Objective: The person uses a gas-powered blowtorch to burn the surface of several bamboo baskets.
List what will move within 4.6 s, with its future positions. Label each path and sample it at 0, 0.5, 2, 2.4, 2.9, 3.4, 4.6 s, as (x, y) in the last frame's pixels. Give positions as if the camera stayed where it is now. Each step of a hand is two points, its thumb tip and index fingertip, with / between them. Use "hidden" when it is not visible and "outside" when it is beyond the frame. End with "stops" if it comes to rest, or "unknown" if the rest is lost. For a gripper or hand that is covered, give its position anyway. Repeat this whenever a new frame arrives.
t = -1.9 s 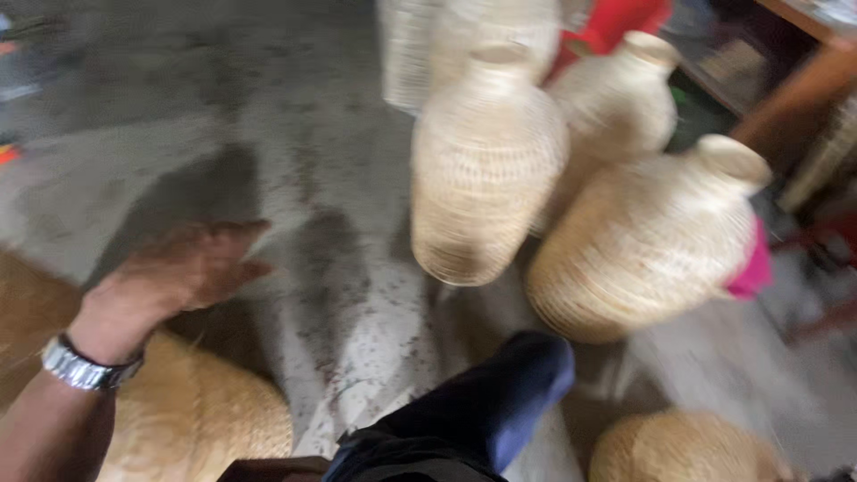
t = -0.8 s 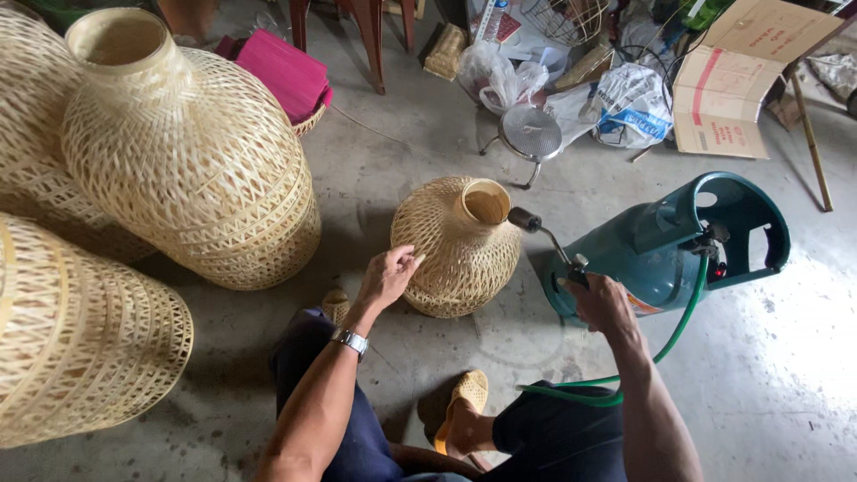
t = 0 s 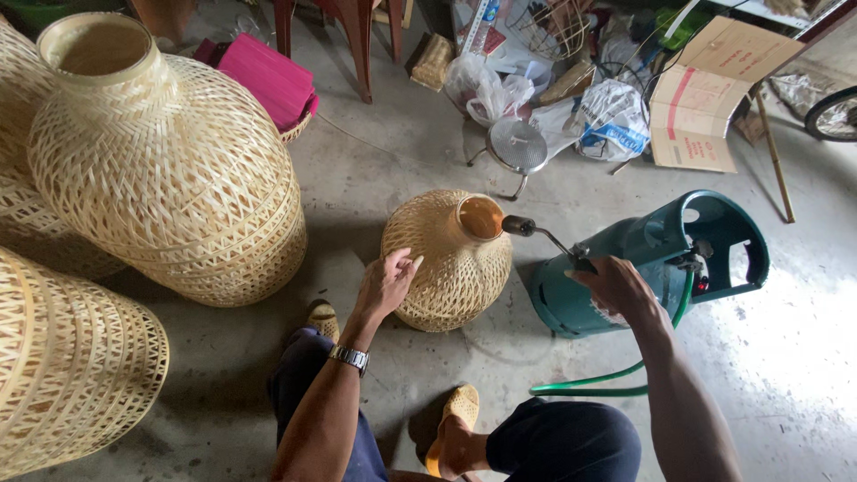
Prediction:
gas blowtorch with green hose: (560, 246) (547, 214) (528, 182) (497, 215) (564, 267) (584, 244) (527, 271)
small bell-shaped woven bamboo basket: (449, 254) (449, 254) (449, 254) (449, 254) (449, 254) (452, 270) (399, 157)
left hand: (417, 263)/(408, 250) (422, 260)/(409, 248) (422, 257)/(410, 246) (418, 258)/(408, 244) (425, 272)/(417, 261) (468, 254)/(462, 238) (358, 175)/(348, 175)
right hand: (569, 273)/(583, 282) (555, 238)/(573, 254) (544, 195)/(568, 213) (515, 234)/(533, 241) (573, 302)/(593, 306) (572, 284)/(583, 282) (528, 312)/(532, 293)

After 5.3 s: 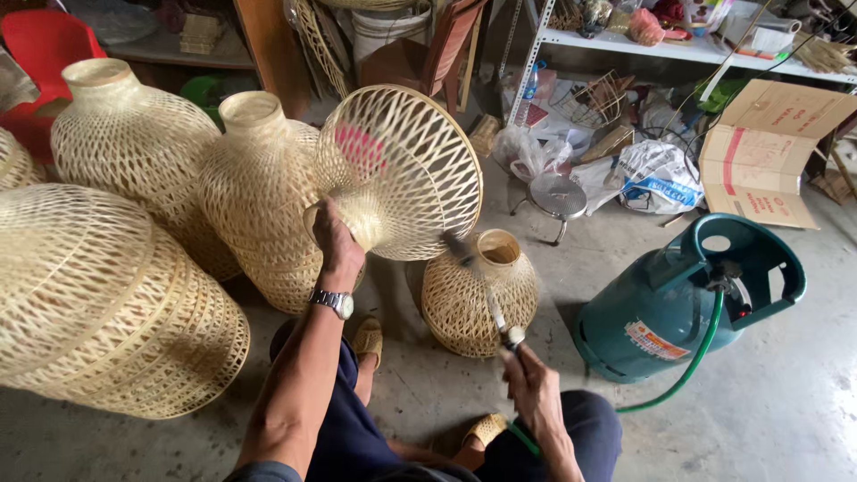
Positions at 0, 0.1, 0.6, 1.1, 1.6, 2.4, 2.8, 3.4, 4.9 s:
gas blowtorch with green hose: (495, 311) (514, 305) (500, 312) (486, 323) (505, 313) (508, 314) (496, 312) (529, 319) (498, 318)
small bell-shaped woven bamboo basket: (396, 177) (391, 178) (395, 192) (397, 201) (392, 205) (397, 206) stops
left hand: (320, 198)/(338, 195) (325, 204)/(335, 199) (348, 215)/(346, 202) (340, 223)/(346, 216) (334, 228)/(340, 218) (348, 228)/(351, 220) (359, 228)/(362, 214) (351, 228)/(348, 218) (359, 230)/(362, 219)
right hand: (505, 355)/(505, 343) (514, 345)/(511, 349) (506, 356)/(505, 363) (500, 367)/(500, 370) (510, 352)/(506, 364) (515, 354)/(512, 354) (502, 357)/(504, 371) (531, 359)/(529, 377) (507, 365)/(503, 374)

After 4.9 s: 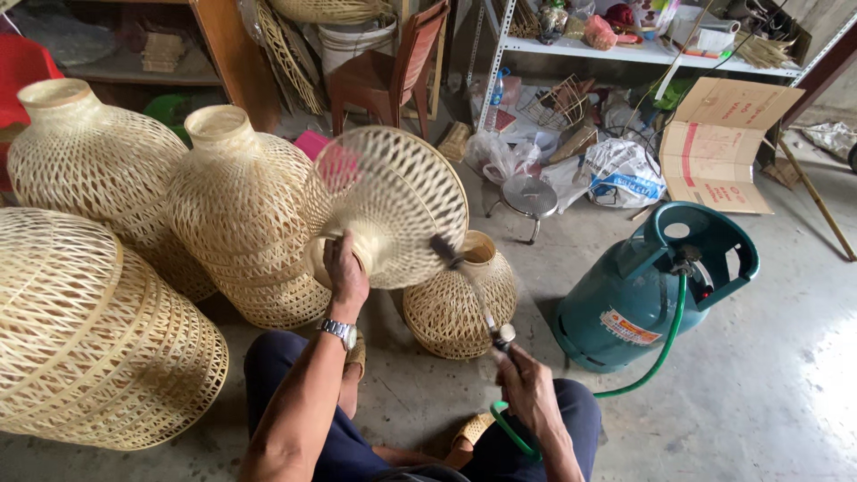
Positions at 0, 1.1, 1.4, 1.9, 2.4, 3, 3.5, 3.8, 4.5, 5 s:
gas blowtorch with green hose: (486, 311) (482, 311) (476, 306) (529, 312) (505, 281) (595, 273) (587, 274) (585, 281) (556, 307) (560, 279)
small bell-shaped woven bamboo basket: (386, 209) (389, 210) (400, 211) (394, 218) (385, 210) (385, 276) (377, 267) (368, 243) (374, 193) (395, 242)
left hand: (346, 231)/(349, 221) (361, 232)/(365, 227) (386, 250)/(381, 258) (367, 253)/(369, 246) (363, 258)/(372, 256) (306, 211)/(314, 214) (305, 254)/(318, 251) (313, 265)/(324, 260) (311, 241)/(314, 240) (316, 236)/(324, 245)
right hand: (497, 355)/(494, 365) (497, 350)/(499, 365) (493, 340)/(499, 360) (539, 347)/(536, 352) (529, 322)/(528, 318) (636, 312)/(629, 341) (617, 304)/(615, 333) (616, 310)/(613, 337) (593, 341)/(598, 369) (600, 317)/(599, 343)

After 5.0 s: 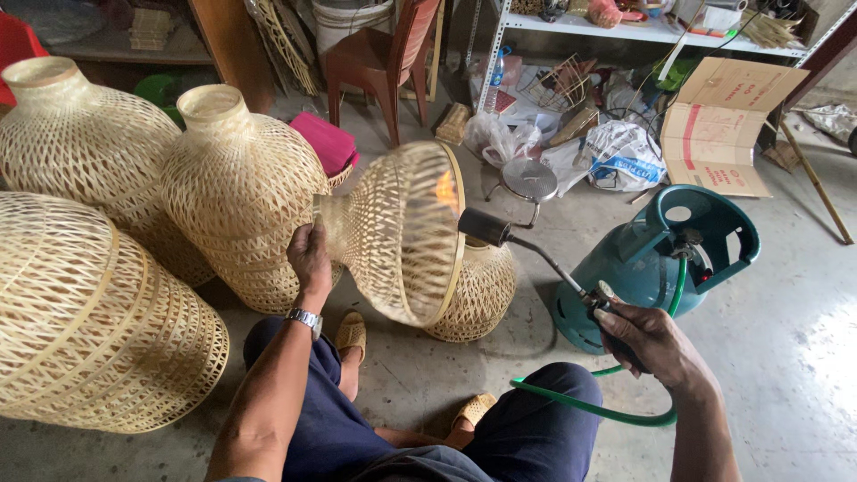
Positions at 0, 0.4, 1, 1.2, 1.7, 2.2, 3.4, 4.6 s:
gas blowtorch with green hose: (564, 274) (568, 261) (584, 274) (586, 267) (597, 265) (547, 233) (464, 263) (464, 256)
small bell-shaped woven bamboo basket: (398, 233) (402, 286) (389, 267) (386, 277) (391, 267) (418, 288) (409, 254) (411, 186)
left hand: (317, 225)/(325, 234) (328, 250)/(333, 247) (313, 210)/(318, 218) (302, 222)/(310, 233) (338, 263)/(355, 268) (358, 295)/(384, 293) (331, 275)/(321, 251) (323, 176)/(313, 143)
right hand: (604, 314)/(601, 341) (599, 295)/(596, 327) (614, 302)/(612, 321) (613, 294)/(615, 320) (619, 308)/(611, 328) (536, 291)/(544, 297) (478, 306)/(490, 302) (477, 296)/(493, 297)

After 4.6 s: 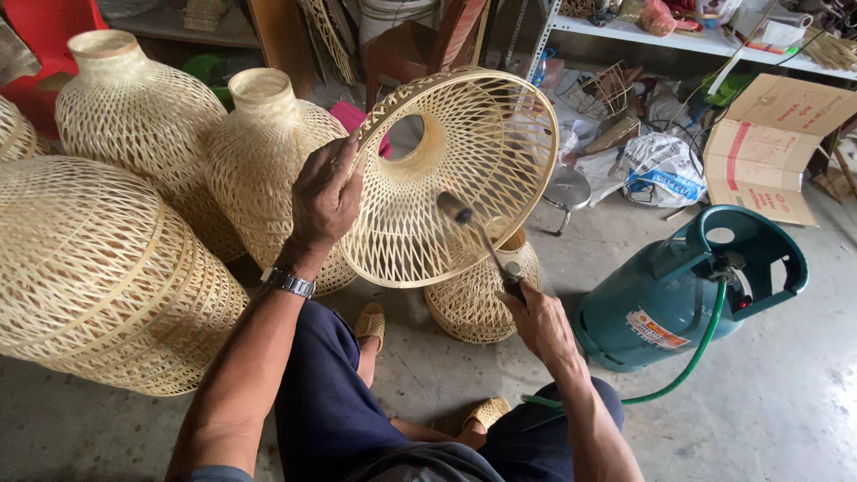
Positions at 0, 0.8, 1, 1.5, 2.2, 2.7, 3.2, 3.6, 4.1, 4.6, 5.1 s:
gas blowtorch with green hose: (493, 252) (475, 212) (475, 223) (500, 208) (448, 229) (502, 257) (550, 221) (533, 176) (516, 212) (504, 200) (460, 221)
small bell-shaped woven bamboo basket: (446, 178) (469, 167) (468, 165) (465, 165) (463, 147) (451, 122) (454, 142) (470, 172) (478, 174) stops
left hand: (360, 164)/(354, 131) (359, 156)/(347, 130) (356, 156)/(343, 126) (357, 160)/(345, 131) (355, 149)/(337, 121) (340, 133)/(322, 100) (343, 143)/(326, 110) (359, 162)/(350, 132) (369, 161)/(358, 134) stops
right hand: (503, 293)/(520, 295) (486, 259)/(496, 251) (488, 266)/(496, 262) (507, 256)/(516, 256) (479, 275)/(480, 261) (517, 305)/(523, 301) (545, 276)/(551, 269) (536, 243)/(542, 229) (521, 257)/(524, 259) (507, 253)/(512, 251) (486, 271)/(488, 282)

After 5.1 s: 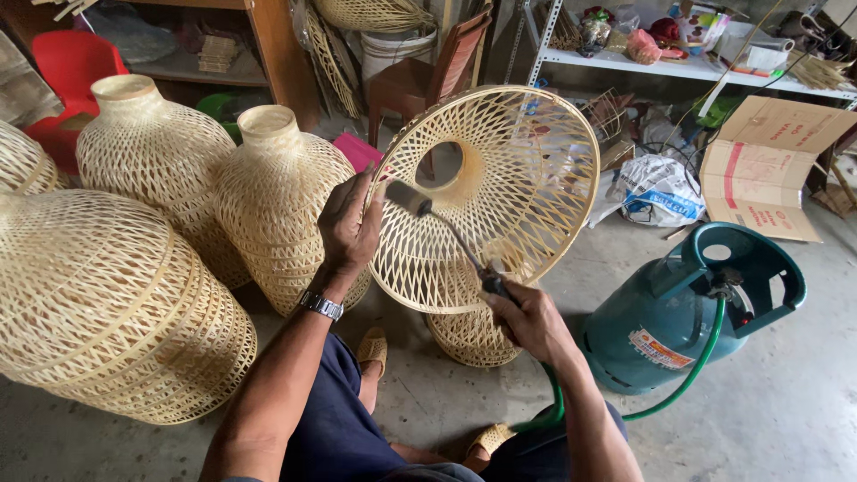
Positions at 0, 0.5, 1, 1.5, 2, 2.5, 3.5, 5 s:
gas blowtorch with green hose: (465, 248) (522, 306) (532, 208) (550, 281) (481, 238) (457, 256) (539, 285) hidden
small bell-shaped woven bamboo basket: (479, 198) (461, 173) (468, 215) (453, 207) (463, 226) (433, 308) (456, 318) outside
left hand: (380, 191)/(369, 165) (364, 172)/(349, 143) (371, 189)/(368, 166) (357, 186)/(350, 161) (371, 207)/(366, 185) (444, 324)/(442, 300) (382, 308)/(383, 305) outside
right hand: (490, 295)/(493, 306) (536, 348)/(539, 357) (543, 275)/(543, 272) (555, 329)/(556, 331) (498, 304)/(497, 305) (466, 309)/(457, 309) (543, 339)/(544, 342) unknown

